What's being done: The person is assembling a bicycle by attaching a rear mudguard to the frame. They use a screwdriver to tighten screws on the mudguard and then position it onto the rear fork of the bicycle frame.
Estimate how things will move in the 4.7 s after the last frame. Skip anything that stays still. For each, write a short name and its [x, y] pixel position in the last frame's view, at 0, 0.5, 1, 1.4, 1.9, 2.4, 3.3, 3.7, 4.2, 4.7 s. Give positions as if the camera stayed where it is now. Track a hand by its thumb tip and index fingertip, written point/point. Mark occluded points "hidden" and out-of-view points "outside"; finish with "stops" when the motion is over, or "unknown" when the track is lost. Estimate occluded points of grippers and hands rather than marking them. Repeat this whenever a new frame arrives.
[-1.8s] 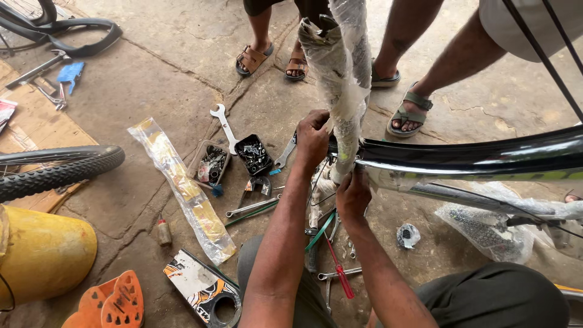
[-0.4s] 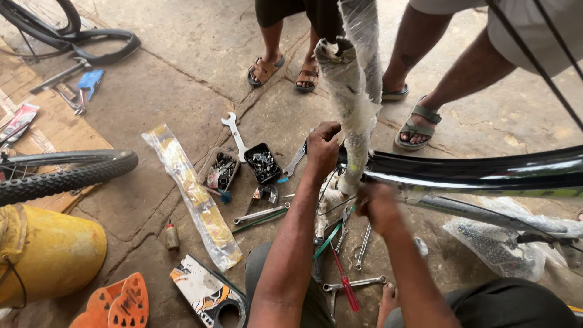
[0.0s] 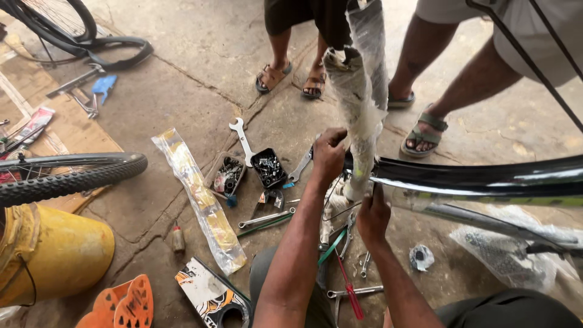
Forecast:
right hand: [367, 192]/[374, 182] [377, 190]/[372, 193] [361, 193]/[364, 188] [372, 196]/[375, 186] [364, 196]/[365, 187] [372, 193]/[377, 180] [380, 205]/[379, 199] [372, 197]/[375, 187] [368, 196]/[369, 190] [365, 193]/[366, 186]

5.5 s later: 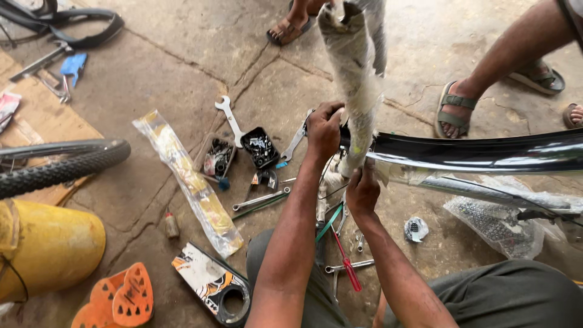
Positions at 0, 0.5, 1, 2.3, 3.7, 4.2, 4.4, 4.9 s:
left hand: [339, 111]/[343, 102] [337, 109]/[341, 101] [332, 115]/[342, 104] [347, 113]/[345, 108] [333, 121]/[339, 108] [330, 122]/[339, 109] [334, 119]/[341, 110] [335, 122]/[342, 112]
right hand: [357, 168]/[365, 156] [369, 170]/[374, 157] [356, 167]/[361, 158] [365, 168]/[369, 178] [357, 169]/[359, 161] [371, 175]/[369, 177] [361, 169]/[367, 158] [360, 169]/[365, 160]

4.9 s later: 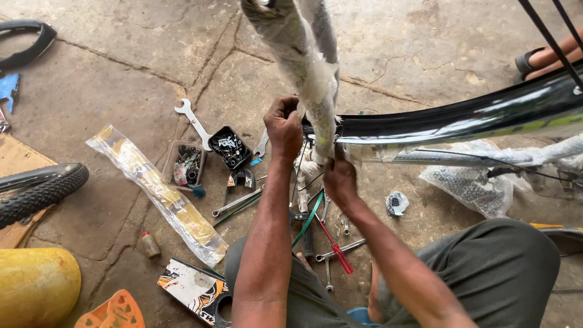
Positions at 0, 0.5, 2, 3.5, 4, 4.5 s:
glossy black mudguard: [466, 116] [466, 116] [466, 116] [466, 116] [466, 116] [478, 108]
small metal spanner: hidden hidden [337, 150] [336, 148] [341, 151] [376, 137]
right hand: [331, 154]/[335, 144] [333, 154]/[334, 142] [338, 152]/[337, 159] [332, 160]/[340, 140] [339, 158]/[336, 157] [545, 105]/[534, 84]

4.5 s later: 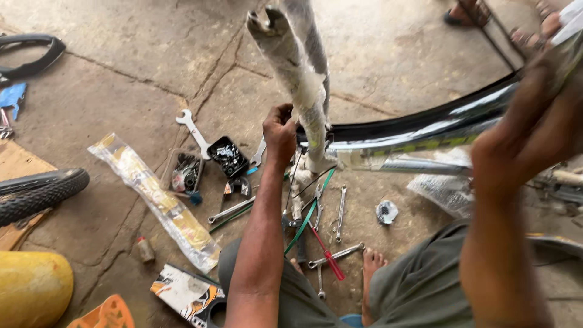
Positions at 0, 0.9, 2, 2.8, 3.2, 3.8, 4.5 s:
glossy black mudguard: [455, 117] [451, 114] [478, 107] [464, 105] stops
small metal spanner: [366, 144] [519, 76] hidden [332, 173] [334, 171] [333, 155] [337, 157]
left hand: [298, 112]/[296, 105] [300, 114]/[296, 105] [291, 123]/[296, 108] [299, 114]/[303, 102] [302, 111]/[301, 94] [304, 111]/[306, 97] [296, 114]/[298, 110]
right hand: [505, 110]/[496, 93] [497, 91]/[479, 85] [484, 97]/[468, 88] [335, 177]/[328, 180] [333, 178]/[330, 171] [335, 148]/[335, 152] [336, 161]/[337, 150]

